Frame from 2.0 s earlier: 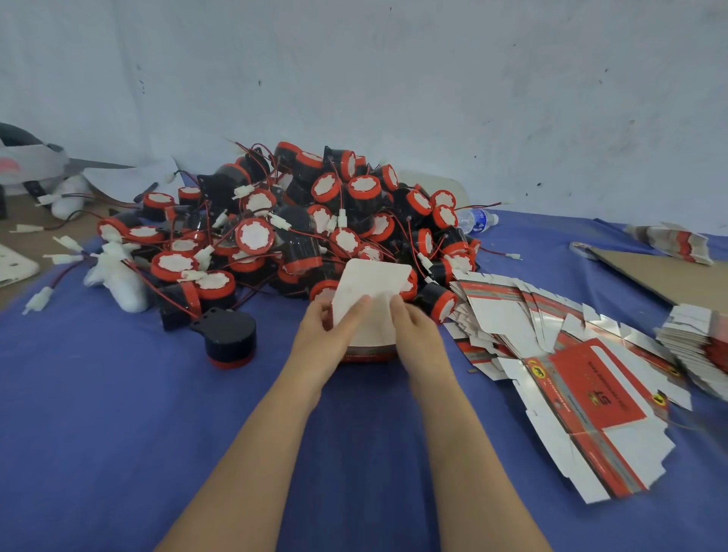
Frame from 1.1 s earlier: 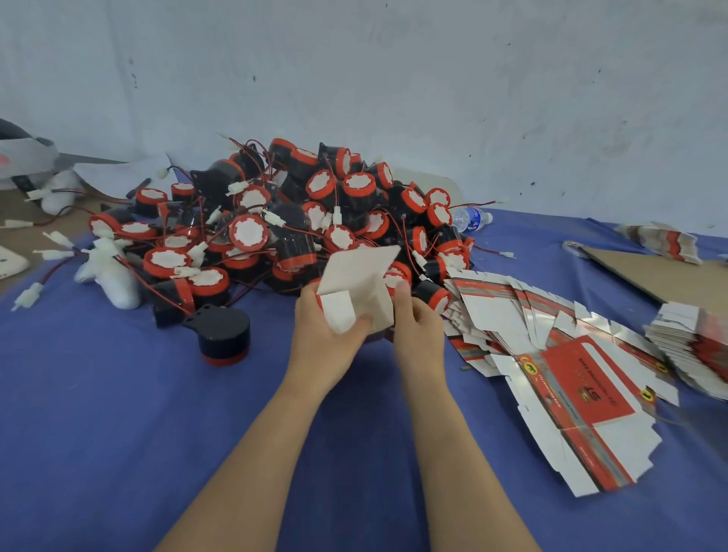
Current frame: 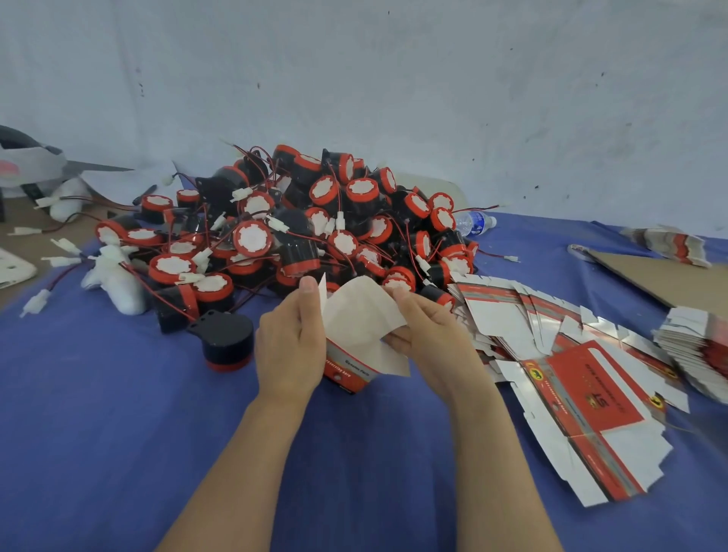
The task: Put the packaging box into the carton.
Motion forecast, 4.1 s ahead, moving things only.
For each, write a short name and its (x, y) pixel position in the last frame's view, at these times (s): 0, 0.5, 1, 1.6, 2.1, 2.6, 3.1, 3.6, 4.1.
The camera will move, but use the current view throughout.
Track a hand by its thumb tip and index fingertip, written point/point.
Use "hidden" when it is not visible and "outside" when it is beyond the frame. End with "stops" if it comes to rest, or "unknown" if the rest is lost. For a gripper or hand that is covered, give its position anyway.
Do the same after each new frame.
red and white packaging box: (358, 339) (351, 348) (147, 250) (353, 320) (336, 325) (340, 325) stops
black and red wired sensor: (226, 340) (226, 340) (292, 310) (392, 263) (322, 328) (333, 330) stops
left hand: (307, 280)/(304, 331) (291, 260)/(340, 299) outside/(73, 225) (317, 289)/(336, 298) (328, 317)/(320, 308) (356, 321)/(321, 310) stops
right hand: (392, 289)/(367, 295) (362, 317)/(362, 338) (190, 344)/(216, 311) (390, 245)/(420, 224) (349, 327)/(333, 324) (385, 285)/(406, 257) (387, 302)/(388, 322) (339, 286)/(322, 297) (354, 299)/(348, 300)

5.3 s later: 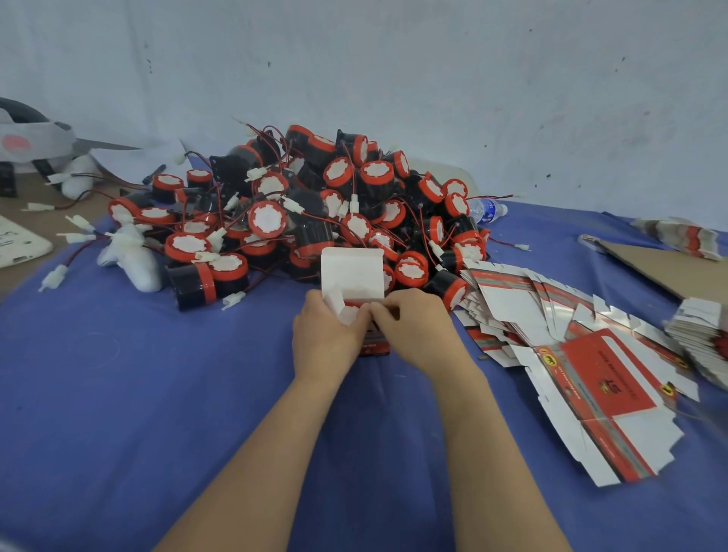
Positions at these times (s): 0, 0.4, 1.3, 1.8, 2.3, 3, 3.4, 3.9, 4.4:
red and white packaging box: (358, 307) (360, 308) (367, 311) (363, 311) (374, 319) (375, 320) (377, 318) (372, 305) (368, 308)
left hand: (368, 302)/(334, 298) (364, 299)/(332, 296) (361, 303)/(339, 295) (348, 302)/(342, 273) (334, 294)/(359, 295) (368, 310)/(389, 296) (361, 300)/(358, 272) (366, 294)/(347, 272) (362, 298)/(352, 271)
right hand: (375, 301)/(379, 320) (382, 315)/(384, 319) (386, 302)/(421, 283) (390, 300)/(389, 289) (384, 301)/(400, 272) (391, 310)/(382, 293) (400, 302)/(393, 292) (393, 296)/(384, 281) (391, 291)/(391, 269)

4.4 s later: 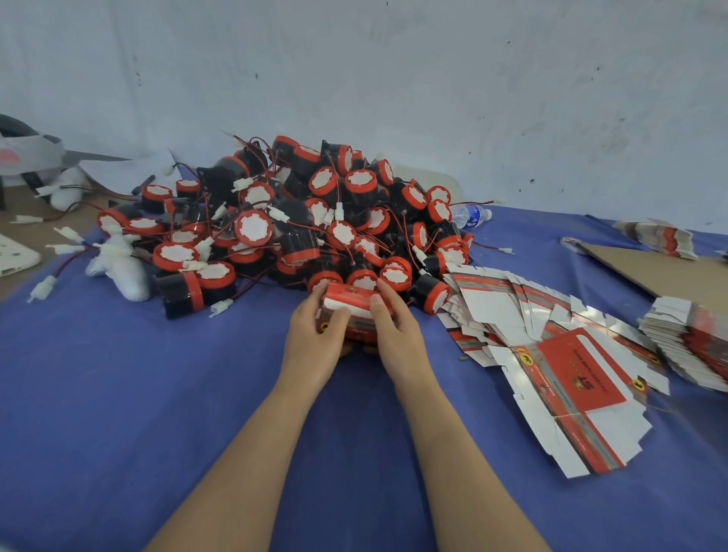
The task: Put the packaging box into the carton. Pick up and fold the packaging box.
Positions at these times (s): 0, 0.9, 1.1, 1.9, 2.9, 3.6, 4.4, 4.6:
red and white packaging box: (351, 312) (350, 306) (386, 272) hidden hidden hidden hidden hidden
red and white packaging box: (570, 399) (570, 399) (570, 399) (570, 399) (570, 399) (621, 283) (400, 247) (391, 247)
flat red and white packaging box: hidden hidden hidden hidden hidden (568, 388) (466, 435) (492, 341)
left hand: (345, 302)/(336, 277) (321, 298)/(315, 284) (378, 251)/(365, 227) unknown
right hand: (374, 295)/(374, 274) (357, 308)/(383, 283) (400, 284)/(412, 250) unknown

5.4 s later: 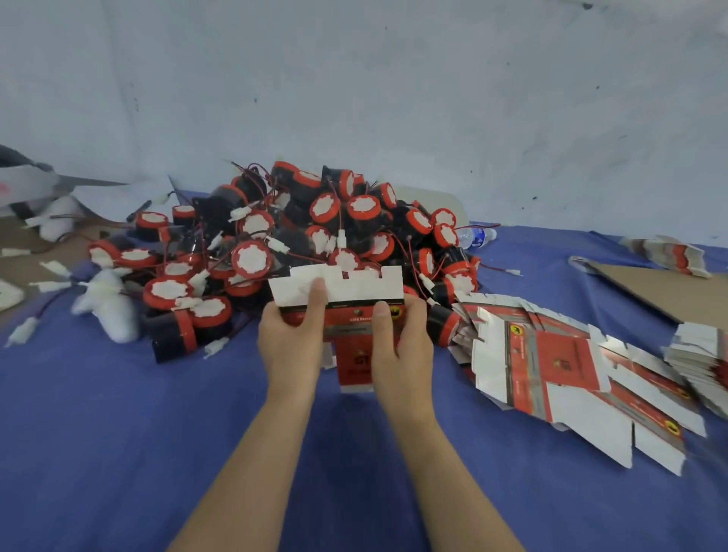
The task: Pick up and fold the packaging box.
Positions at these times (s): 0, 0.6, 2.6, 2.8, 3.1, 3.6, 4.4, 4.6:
red and white packaging box: (347, 321) (372, 334) (373, 364) (377, 376) (391, 386) (387, 380) (361, 402) (362, 403)
left hand: (316, 276)/(309, 286) (344, 295)/(366, 266) (342, 324)/(357, 266) (353, 327)/(369, 272) (385, 331)/(403, 302) (357, 327)/(386, 310) (339, 292)/(364, 288) (336, 285)/(366, 281)
right hand: (377, 302)/(377, 295) (400, 289)/(389, 273) (401, 294)/(385, 292) (397, 298)/(383, 302) (407, 311)/(397, 323) (408, 305)/(386, 307) (364, 350)/(350, 336) (365, 348)/(348, 339)

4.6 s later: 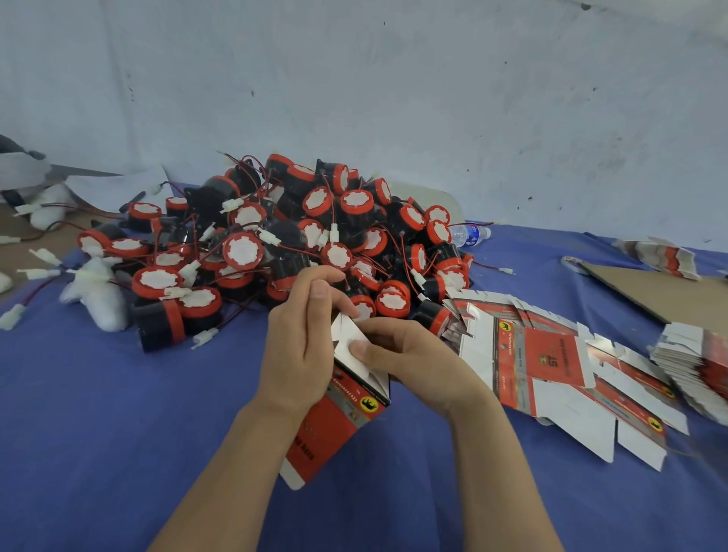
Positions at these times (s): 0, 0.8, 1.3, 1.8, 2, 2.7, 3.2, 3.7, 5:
red and white packaging box: (347, 393) (341, 371) (328, 309) (347, 304) (337, 302) (372, 315) (345, 312) (354, 332) (342, 284)
black and red wired sensor: (431, 319) (431, 319) (431, 319) (431, 319) (431, 319) (431, 319) (431, 319) (431, 319) (417, 332)
left hand: (321, 275)/(352, 271) (299, 263)/(336, 253) (319, 309)/(312, 302) (311, 283)/(331, 284) (298, 277)/(323, 276) (382, 331)/(358, 291) (320, 285)/(344, 294) (346, 300)/(362, 303) (337, 300)/(330, 284)
right hand: (352, 339)/(335, 331) (355, 317)/(330, 325) (358, 315)/(348, 298) (395, 306)/(375, 317) (368, 311)/(359, 321) (357, 355)/(357, 362) (452, 287)/(420, 287) (397, 303)/(375, 310) (390, 332)/(426, 326)

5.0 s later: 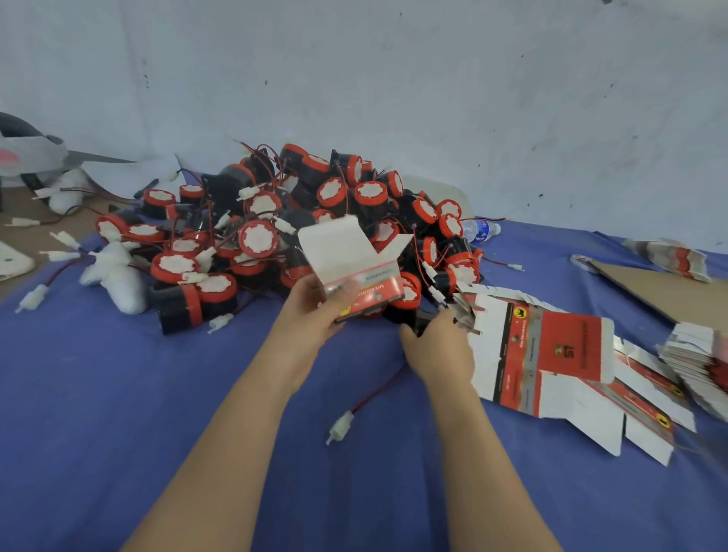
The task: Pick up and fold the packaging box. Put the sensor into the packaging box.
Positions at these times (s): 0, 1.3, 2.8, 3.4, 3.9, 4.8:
red and white packaging box: (358, 273) (355, 315) (368, 327) (366, 322) (365, 322) (361, 318)
black and red wired sensor: (430, 322) (351, 326) (354, 333) (359, 333) stops
left hand: (354, 289)/(345, 274) (367, 318)/(335, 306) (368, 327)/(339, 300) (373, 322)/(340, 304) (379, 323)/(341, 306) (383, 324)/(332, 308)
right hand: (401, 323)/(437, 318) (380, 328)/(361, 328) (423, 321)/(396, 308) (397, 311)/(398, 295) (399, 308)/(389, 292) (400, 326)/(380, 303)

